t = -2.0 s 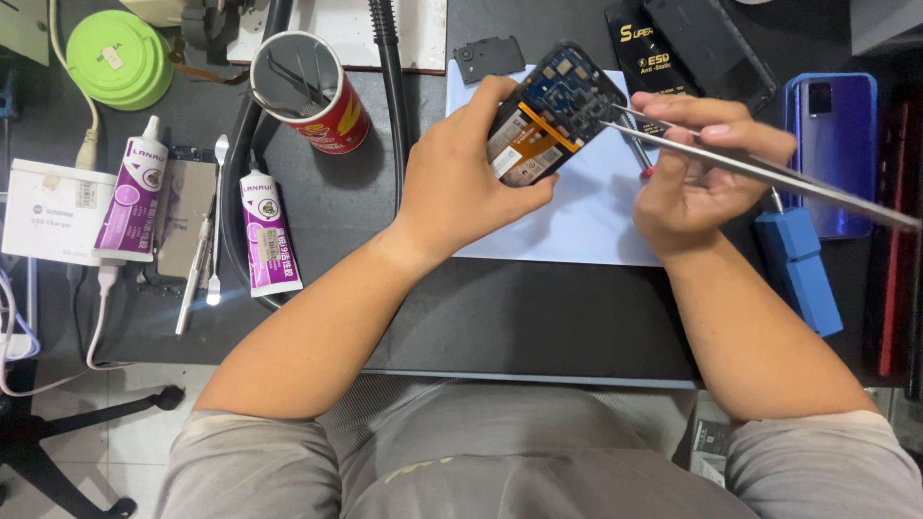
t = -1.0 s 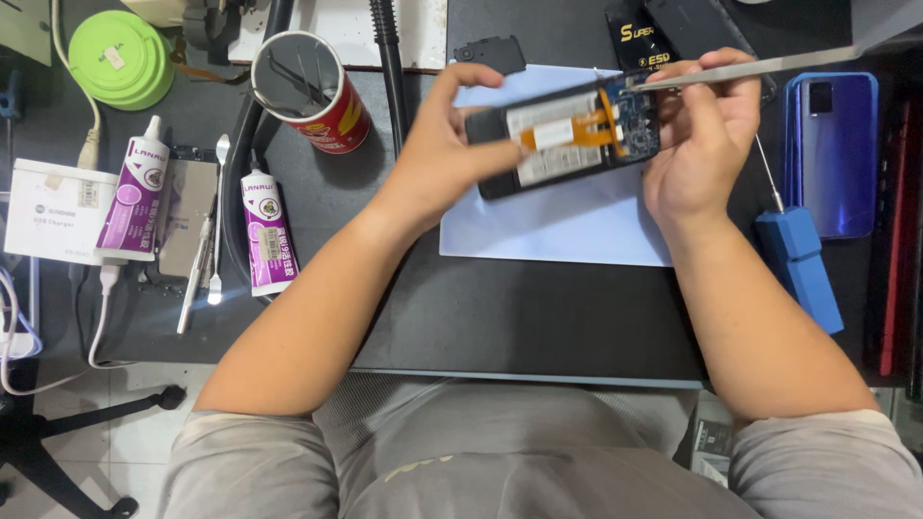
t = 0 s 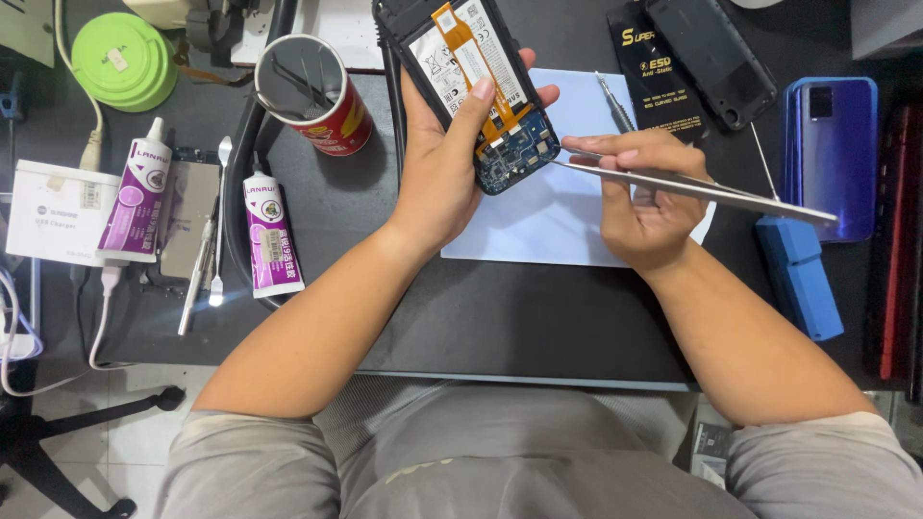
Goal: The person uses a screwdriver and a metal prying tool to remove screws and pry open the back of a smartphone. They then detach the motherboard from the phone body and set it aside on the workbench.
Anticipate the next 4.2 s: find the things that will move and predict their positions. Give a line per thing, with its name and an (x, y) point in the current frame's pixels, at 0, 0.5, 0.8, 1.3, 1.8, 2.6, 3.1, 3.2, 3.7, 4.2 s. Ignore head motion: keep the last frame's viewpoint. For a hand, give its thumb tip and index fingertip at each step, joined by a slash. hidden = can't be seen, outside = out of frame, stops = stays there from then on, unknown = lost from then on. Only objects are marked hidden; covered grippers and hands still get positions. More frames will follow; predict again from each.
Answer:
long metal tweezers: (695, 189) (684, 200) (644, 227) (754, 152) (684, 67) (677, 69) (689, 166) (683, 181) (674, 200) (692, 173)
left hand: (482, 83)/(474, 33) (484, 86)/(470, 37) (489, 88)/(472, 36) (480, 84)/(469, 35) (484, 82)/(467, 35) (486, 82)/(466, 34) (477, 77)/(459, 24) (473, 78)/(455, 23) (477, 82)/(461, 30) (483, 84)/(469, 35)
right hand: (601, 158)/(625, 153) (594, 160)/(615, 153) (578, 166)/(591, 166) (657, 139)/(677, 126) (658, 127)/(644, 107) (644, 107)/(639, 84) (605, 149)/(623, 130) (605, 154)/(621, 135) (592, 160)/(611, 148) (600, 153)/(617, 143)

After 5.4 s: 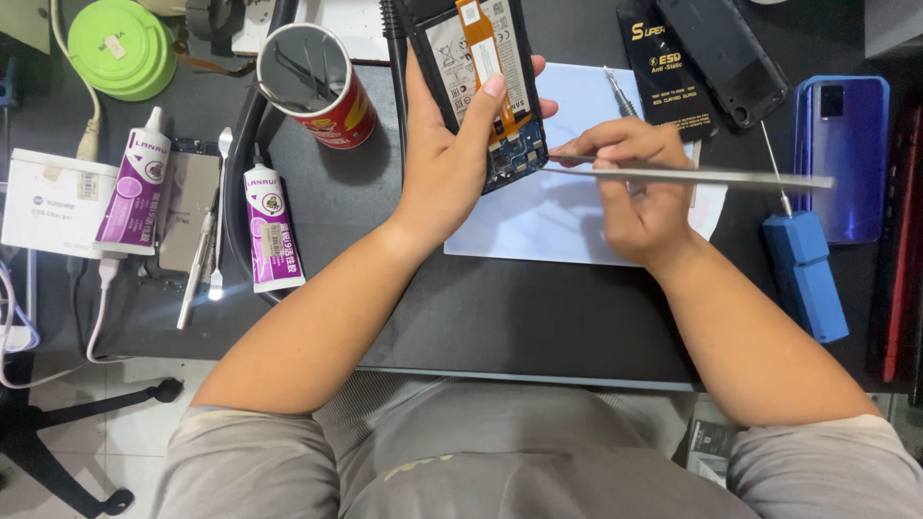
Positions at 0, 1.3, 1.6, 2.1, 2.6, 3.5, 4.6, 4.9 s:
opened smartphone body with orange flex cable: (475, 72) (498, 66) (514, 64) (511, 81) (532, 152) (539, 165) (540, 132) (534, 128)
long metal tweezers: (689, 174) (580, 197) (559, 218) (644, 193) (663, 160) (654, 141) (639, 151) (638, 148)
small blue motherboard: (513, 157) (514, 156) (507, 159) (604, 108) (639, 71) (634, 52) (619, 55) (618, 54)
left hand: (492, 79)/(471, 20) (484, 75)/(479, 33) (485, 78)/(480, 41) (465, 67)/(472, 34) (530, 180)/(475, 67) (521, 180)/(512, 66) (521, 139)/(491, 54) (515, 124)/(482, 47)
right hand: (600, 162)/(615, 152) (542, 191)/(567, 135) (530, 193)/(535, 162) (632, 116)/(641, 113) (650, 95)/(661, 89) (646, 69)/(657, 69) (634, 71)/(646, 70) (635, 70)/(648, 68)

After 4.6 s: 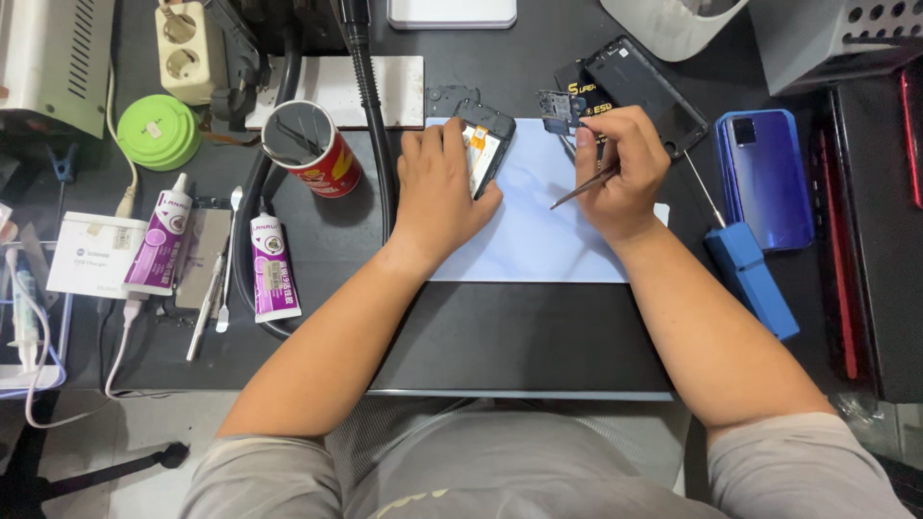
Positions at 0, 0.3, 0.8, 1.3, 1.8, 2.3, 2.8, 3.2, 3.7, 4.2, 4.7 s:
long metal tweezers: (588, 185) (588, 182) (579, 189) (542, 217) (540, 223) (585, 94) (584, 115) stops
small blue motherboard: (564, 110) (563, 109) (552, 118) (509, 165) (513, 160) (464, 145) (466, 138) (473, 140) (490, 134) (502, 156) (490, 179)
left hand: (495, 186)/(461, 118) (488, 174)/(453, 113) (490, 173)/(454, 115) (519, 192)/(490, 134) (517, 192)/(497, 133) (485, 165)/(466, 91) (481, 139)/(465, 97) (467, 128)/(462, 111) (484, 140)/(463, 134) (498, 186)/(478, 127) (481, 198)/(482, 152)
right hand: (578, 122)/(587, 119) (579, 120)/(589, 118) (571, 128)/(579, 123) (540, 158)/(541, 151) (540, 163)/(541, 152) (603, 113)/(602, 93) (597, 122)/(595, 112) (599, 122)/(597, 113) (576, 126)/(597, 94) (518, 179)/(532, 140) (510, 202)/(514, 160)

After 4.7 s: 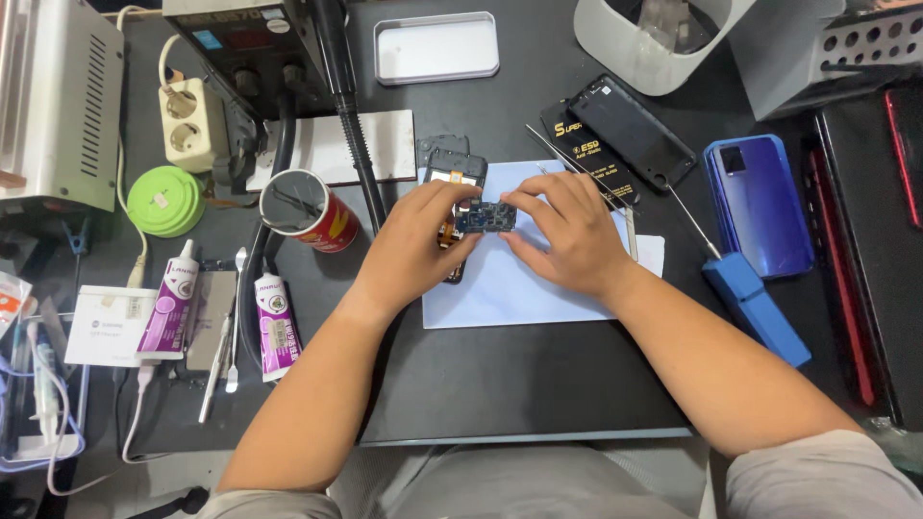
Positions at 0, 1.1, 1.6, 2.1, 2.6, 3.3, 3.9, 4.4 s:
opened smartphone body with orange flex cable: (450, 195) (453, 209) stops
small blue motherboard: (485, 218) (506, 195) (507, 194) (493, 211) (494, 205) (498, 197) (495, 206) (504, 207)
left hand: (477, 236)/(475, 194) (476, 235)/(444, 162) (462, 245)/(463, 173) (485, 233)/(485, 187) (485, 228)/(477, 187) (481, 217)/(469, 171) (490, 230)/(485, 183) (491, 233)/(479, 181)
right hand: (507, 238)/(507, 199) (511, 221)/(522, 176) (513, 223)/(524, 179) (512, 233)/(506, 186) (511, 227)/(511, 175) (519, 215)/(525, 179) (514, 221)/(519, 184) (519, 218)/(526, 188)

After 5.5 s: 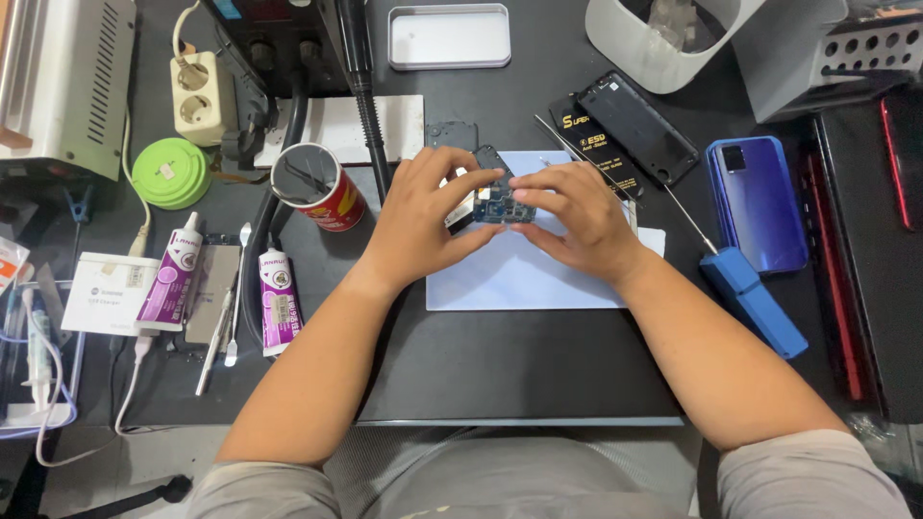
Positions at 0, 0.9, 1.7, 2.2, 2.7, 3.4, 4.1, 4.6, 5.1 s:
small blue motherboard: (503, 205) (507, 193) (499, 208) (488, 207) (485, 209) (491, 204) (503, 212) (506, 229) (510, 203)
left hand: (497, 234)/(496, 176) (489, 216)/(484, 171) (492, 233)/(488, 182) (481, 230)/(473, 185) (479, 233)/(470, 188) (485, 229)/(474, 183) (497, 239)/(487, 189) (492, 260)/(501, 200) (490, 226)/(488, 178)
right hand: (515, 227)/(520, 194) (523, 212)/(524, 181) (513, 232)/(517, 187) (502, 230)/(508, 181) (500, 233)/(503, 184) (518, 228)/(522, 178) (512, 235)/(517, 185) (519, 250)/(512, 202) (517, 225)/(527, 184)

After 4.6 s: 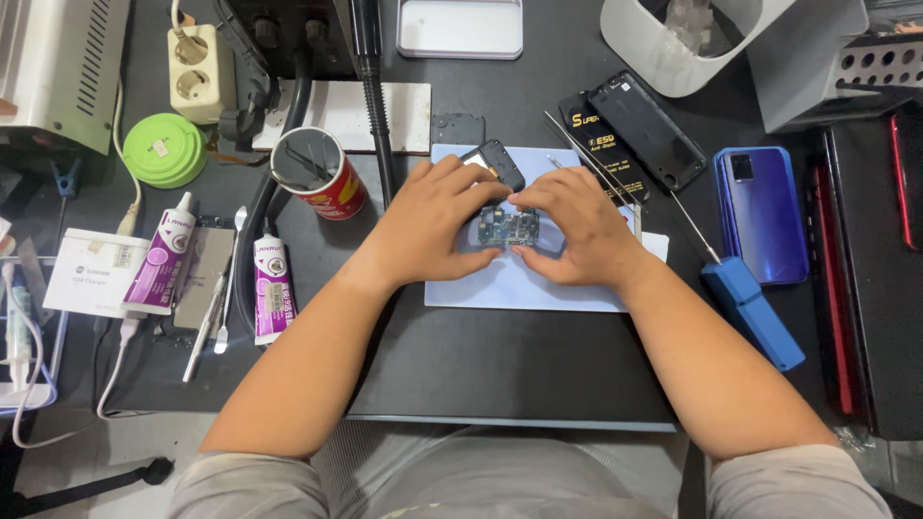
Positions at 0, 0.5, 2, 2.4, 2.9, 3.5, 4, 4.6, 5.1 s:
small blue motherboard: (508, 226) (513, 200) (508, 244) (511, 221) (502, 224) (505, 217) (508, 225) (513, 230) (515, 233)
left hand: (492, 257)/(505, 196) (491, 222)/(493, 174) (470, 218)/(471, 149) (497, 247)/(498, 186) (492, 248)/(500, 204) (496, 241)/(500, 197) (490, 248)/(498, 205) (502, 262)/(502, 215) (499, 260)/(501, 219)
right hand: (519, 248)/(515, 200) (518, 222)/(532, 181) (530, 258)/(531, 221) (531, 242)/(539, 207) (519, 241)/(532, 209) (518, 237)/(523, 197) (520, 247)/(530, 208) (589, 193)/(607, 172) (576, 196)/(590, 192)

